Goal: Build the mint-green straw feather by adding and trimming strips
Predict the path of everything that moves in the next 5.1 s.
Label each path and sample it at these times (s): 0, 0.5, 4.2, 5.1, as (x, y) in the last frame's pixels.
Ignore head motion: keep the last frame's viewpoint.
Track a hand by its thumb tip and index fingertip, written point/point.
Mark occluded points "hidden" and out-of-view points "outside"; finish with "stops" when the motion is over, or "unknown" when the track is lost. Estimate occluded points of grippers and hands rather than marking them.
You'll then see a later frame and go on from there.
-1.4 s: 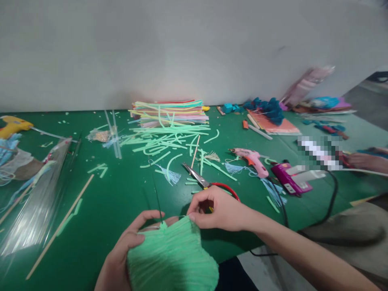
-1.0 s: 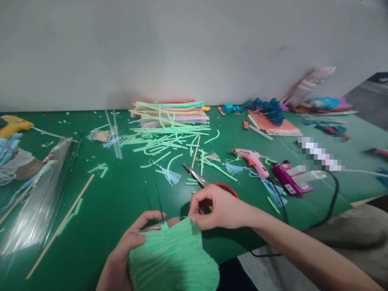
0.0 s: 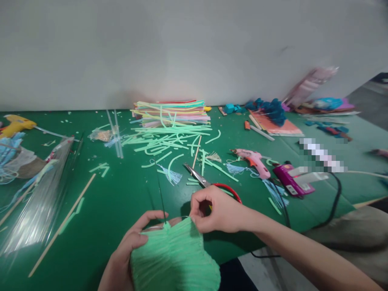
mint-green pipe-cleaner feather: (175, 259) (173, 250) hidden hidden
scissors with red and yellow handles: (208, 184) (208, 184) (215, 196) (212, 204)
left hand: (153, 230)/(165, 215) (168, 208)/(173, 211) unknown
right hand: (195, 228)/(196, 224) (179, 202)/(179, 207) (222, 204)/(210, 186) (221, 210)/(208, 194)

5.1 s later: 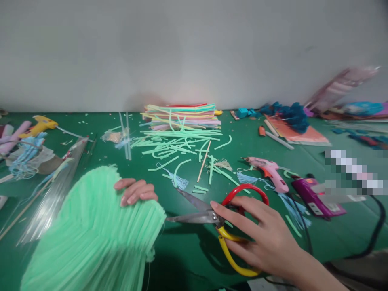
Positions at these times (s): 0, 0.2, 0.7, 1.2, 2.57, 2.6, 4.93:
mint-green pipe-cleaner feather: hidden (88, 249) (84, 250) (69, 254) (72, 256) (72, 256) (96, 242)
scissors with red and yellow handles: (219, 219) (212, 222) (208, 226) (193, 225) (192, 221) (192, 221) (200, 206)
right hand: (228, 226)/(215, 207) (221, 231)/(209, 210) (217, 236)/(205, 214) (205, 240)/(195, 216) (204, 225)/(193, 204) (205, 223)/(193, 204) (206, 201)/(208, 205)

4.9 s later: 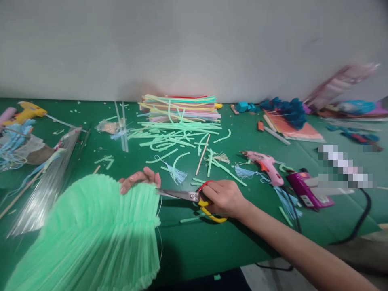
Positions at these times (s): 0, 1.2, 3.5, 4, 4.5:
mint-green pipe-cleaner feather: (94, 233) (103, 232) (94, 235) stops
scissors with red and yellow handles: (199, 198) (218, 169) stops
right hand: (205, 193)/(207, 197) (173, 222)/(172, 219) (175, 236)/(175, 227) (169, 231)/(173, 224) (173, 196)/(171, 195)

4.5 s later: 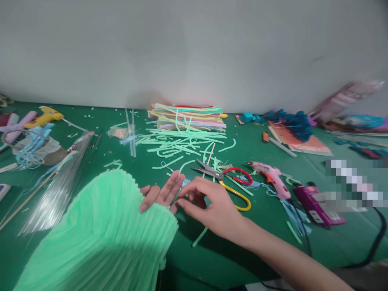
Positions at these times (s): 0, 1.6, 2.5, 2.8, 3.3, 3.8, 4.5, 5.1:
mint-green pipe-cleaner feather: (103, 238) (122, 229) (161, 170) (161, 171) stops
left hand: (158, 185)/(142, 209) (165, 180)/(175, 180) (144, 161)/(149, 155) (144, 161)/(148, 155) (143, 162)/(149, 156) stops
right hand: (180, 203)/(178, 202) (181, 212)/(179, 228) (190, 192)/(190, 198) (187, 196)/(191, 200) (191, 192)/(192, 199) stops

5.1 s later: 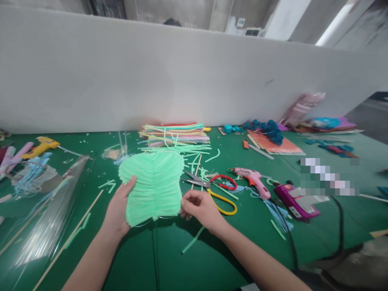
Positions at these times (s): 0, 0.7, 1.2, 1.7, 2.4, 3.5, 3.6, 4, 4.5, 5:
mint-green pipe-cleaner feather: (153, 187) (154, 187) (153, 186) (155, 187) (155, 187) (159, 192) (160, 192) (163, 193) (164, 197) (165, 195)
left hand: (138, 179)/(142, 173) (138, 179)/(142, 174) (137, 179)/(142, 173) (139, 179)/(142, 176) (139, 179)/(143, 174) (147, 180)/(151, 177) (147, 181)/(151, 176) (150, 181)/(154, 176) stops
right hand: (178, 202)/(182, 207) (178, 205)/(183, 209) (179, 202)/(182, 205) (179, 208)/(185, 208) (180, 201)/(183, 205) (180, 201)/(175, 209) (178, 202)/(171, 203) (175, 201)/(171, 200) (177, 212)/(170, 201) (178, 204)/(171, 197)

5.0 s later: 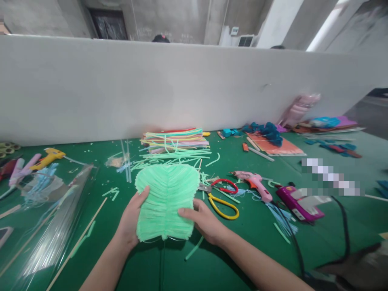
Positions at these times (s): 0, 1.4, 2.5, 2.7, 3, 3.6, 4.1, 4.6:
mint-green pipe-cleaner feather: (167, 201) (173, 198) (168, 212) (169, 213) (160, 196) (169, 198) (168, 194) (173, 187)
left hand: (153, 188)/(157, 183) (172, 203)/(170, 196) (162, 194)/(162, 187) (161, 193)/(162, 187) (125, 177)/(149, 169) (144, 182)/(153, 180) (155, 190)/(158, 187) (175, 212)/(174, 210)
right hand: (179, 210)/(172, 203) (183, 198)/(176, 191) (185, 195)/(177, 191) (186, 191)/(179, 187) (181, 202)/(180, 183) (180, 201)/(171, 194) (183, 184)/(177, 185) (187, 179)/(181, 180)

